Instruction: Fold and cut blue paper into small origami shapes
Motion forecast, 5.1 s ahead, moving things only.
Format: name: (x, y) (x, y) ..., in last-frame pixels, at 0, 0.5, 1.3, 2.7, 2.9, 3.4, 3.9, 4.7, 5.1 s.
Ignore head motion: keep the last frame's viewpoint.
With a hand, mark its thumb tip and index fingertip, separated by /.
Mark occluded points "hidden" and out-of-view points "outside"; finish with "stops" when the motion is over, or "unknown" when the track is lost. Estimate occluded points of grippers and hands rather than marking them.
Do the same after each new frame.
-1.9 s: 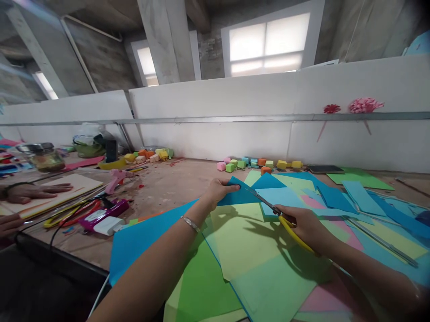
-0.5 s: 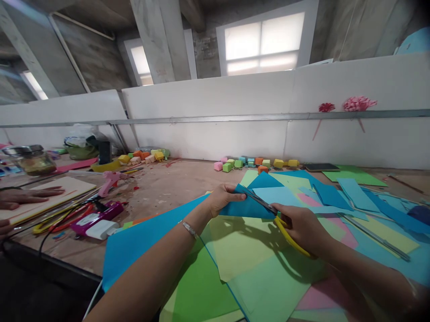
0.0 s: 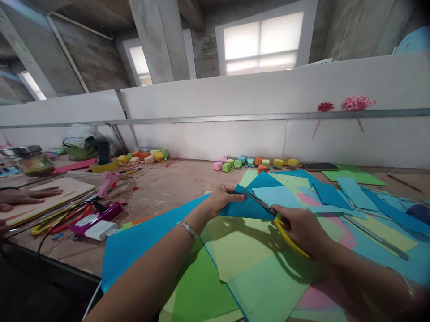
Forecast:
small folded blue paper: (247, 206) (246, 206) (245, 206) (245, 210) (245, 211) (245, 211) (245, 213) (245, 207) (254, 215)
scissors with yellow and red handles: (277, 217) (276, 218) (275, 216) (274, 221) (275, 221) (273, 220) (272, 221) (275, 212) (280, 206)
left hand: (247, 197)/(248, 196) (247, 197)/(248, 196) (247, 198)/(247, 196) (247, 203)/(246, 201) (247, 203)/(247, 201) (247, 204)/(246, 203) (248, 207)/(247, 204) (247, 199)/(246, 198) (256, 207)/(251, 206)
right hand: (277, 222)/(269, 211) (280, 221)/(270, 211) (281, 219)/(269, 208) (275, 224)/(268, 217) (273, 224)/(270, 220) (280, 224)/(268, 216) (280, 224)/(269, 218) (275, 221)/(272, 219) (273, 212)/(272, 201)

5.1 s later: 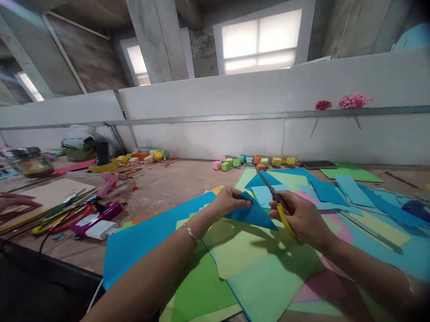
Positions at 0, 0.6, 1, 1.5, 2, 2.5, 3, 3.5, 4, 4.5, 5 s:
small folded blue paper: (253, 213) (269, 224) (262, 209) (257, 212) (254, 210) (252, 203) (230, 182) (229, 183) (235, 185) (241, 188) (241, 188)
scissors with yellow and red handles: (278, 203) (280, 201) (290, 196) (285, 198) (284, 199) (283, 203) (285, 198) (294, 194) (278, 203) stops
left hand: (254, 204)/(250, 204) (256, 217)/(254, 211) (257, 191)/(253, 189) (263, 203)/(260, 206) (249, 186)/(258, 198) (265, 209)/(261, 206) (241, 182)/(238, 183) (238, 180)/(236, 182) (246, 186)/(245, 186) (255, 195)/(251, 191) (256, 194)/(251, 191)
right hand: (271, 210)/(270, 198) (273, 207)/(273, 193) (274, 199)/(280, 189) (271, 203)/(275, 193) (269, 206)/(274, 195) (270, 206)/(272, 197) (276, 210)/(272, 201) (289, 211)/(272, 195) (272, 210)/(271, 199) (274, 214)/(269, 196) (272, 215)/(269, 198)

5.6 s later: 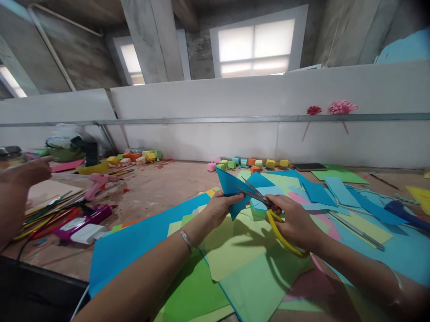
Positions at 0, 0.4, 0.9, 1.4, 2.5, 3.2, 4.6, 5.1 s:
small folded blue paper: (234, 190) (234, 189) (235, 189) (235, 190) (235, 192) (236, 193) (246, 206) (246, 206)
left hand: (247, 196)/(244, 193) (248, 195)/(244, 192) (247, 195)/(244, 192) (247, 195)/(243, 193) (247, 197)/(244, 196) (248, 199)/(245, 196) (257, 212)/(257, 207) (257, 213)/(257, 208)
right hand: (269, 216)/(262, 201) (268, 215)/(262, 201) (268, 214)/(263, 203) (269, 214)/(264, 207) (265, 216)/(269, 212) (277, 215)/(264, 206) (270, 215)/(261, 209) (265, 216)/(260, 211)

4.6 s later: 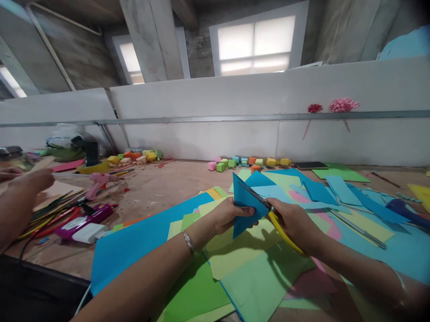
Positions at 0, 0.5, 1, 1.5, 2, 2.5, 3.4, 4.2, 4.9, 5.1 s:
small folded blue paper: (247, 205) (247, 205) (247, 205) (250, 207) (244, 212) (245, 213) (244, 212) (244, 223) (248, 234) (248, 234)
left hand: (258, 211)/(258, 206) (257, 212)/(258, 207) (258, 211)/(258, 208) (241, 182)/(243, 192) (243, 185)/(237, 191) (244, 185)/(240, 192) (243, 184)/(238, 189) (246, 192)/(243, 193) (251, 198)/(248, 200) (251, 199)/(248, 200)
right hand: (271, 214)/(262, 208) (266, 214)/(261, 210) (262, 215)/(261, 213) (259, 219)/(266, 220) (266, 218)/(265, 222) (269, 225)/(265, 225) (272, 219)/(262, 210) (271, 216)/(261, 205) (270, 218)/(262, 209) (269, 219)/(263, 212)

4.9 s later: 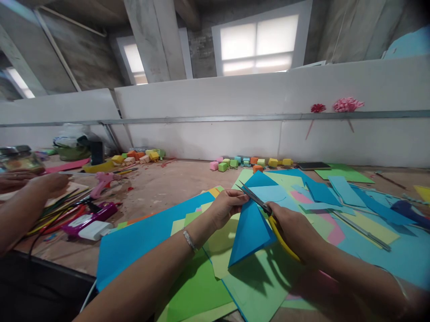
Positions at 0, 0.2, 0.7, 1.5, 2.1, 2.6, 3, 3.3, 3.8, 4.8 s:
small folded blue paper: (251, 233) (250, 234) (251, 233) (249, 220) (252, 209) (256, 206) (258, 200) (257, 199) (261, 197) (258, 190)
scissors with yellow and red handles: (269, 214) (270, 214) (269, 216) (278, 200) (278, 207) (286, 198) (291, 194) (295, 191) (295, 190) (424, 261)
left hand: (254, 198)/(250, 200) (253, 198)/(250, 200) (254, 200)/(248, 201) (251, 192)/(244, 198) (259, 207)/(257, 202) (263, 211)/(258, 212) (264, 218)/(256, 222) (264, 217)/(255, 222) (263, 227)/(257, 224) (263, 213)/(253, 215)
right hand: (272, 218)/(264, 209) (271, 219)/(265, 212) (272, 221)/(267, 217) (265, 206)/(267, 206) (267, 212)/(270, 203) (270, 199)/(276, 194) (275, 194)/(280, 189) (280, 188)/(283, 188) (275, 194)/(283, 187) (397, 234)/(394, 236)

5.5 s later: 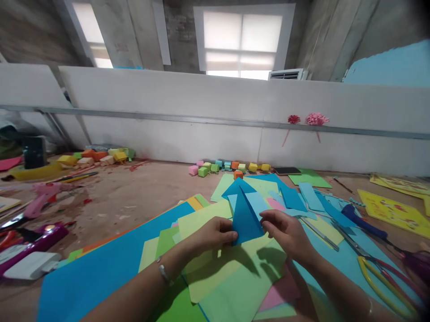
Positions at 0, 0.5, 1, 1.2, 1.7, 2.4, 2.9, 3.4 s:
small folded blue paper: (246, 221) (252, 230) (239, 270) (247, 258) (240, 245) (245, 248) (249, 238) (246, 223)
left hand: (243, 237)/(231, 241) (245, 229)/(233, 248) (248, 246)/(257, 234) (244, 246)/(247, 237) (237, 238)/(241, 231) (240, 257)/(253, 243) (250, 246)/(251, 241) (238, 233)/(233, 236)
right hand: (264, 219)/(260, 215) (264, 228)/(260, 216) (258, 260)/(249, 262) (263, 231)/(258, 236) (259, 256)/(246, 257) (257, 237)/(260, 245) (257, 235)/(263, 244) (262, 232)/(261, 224)

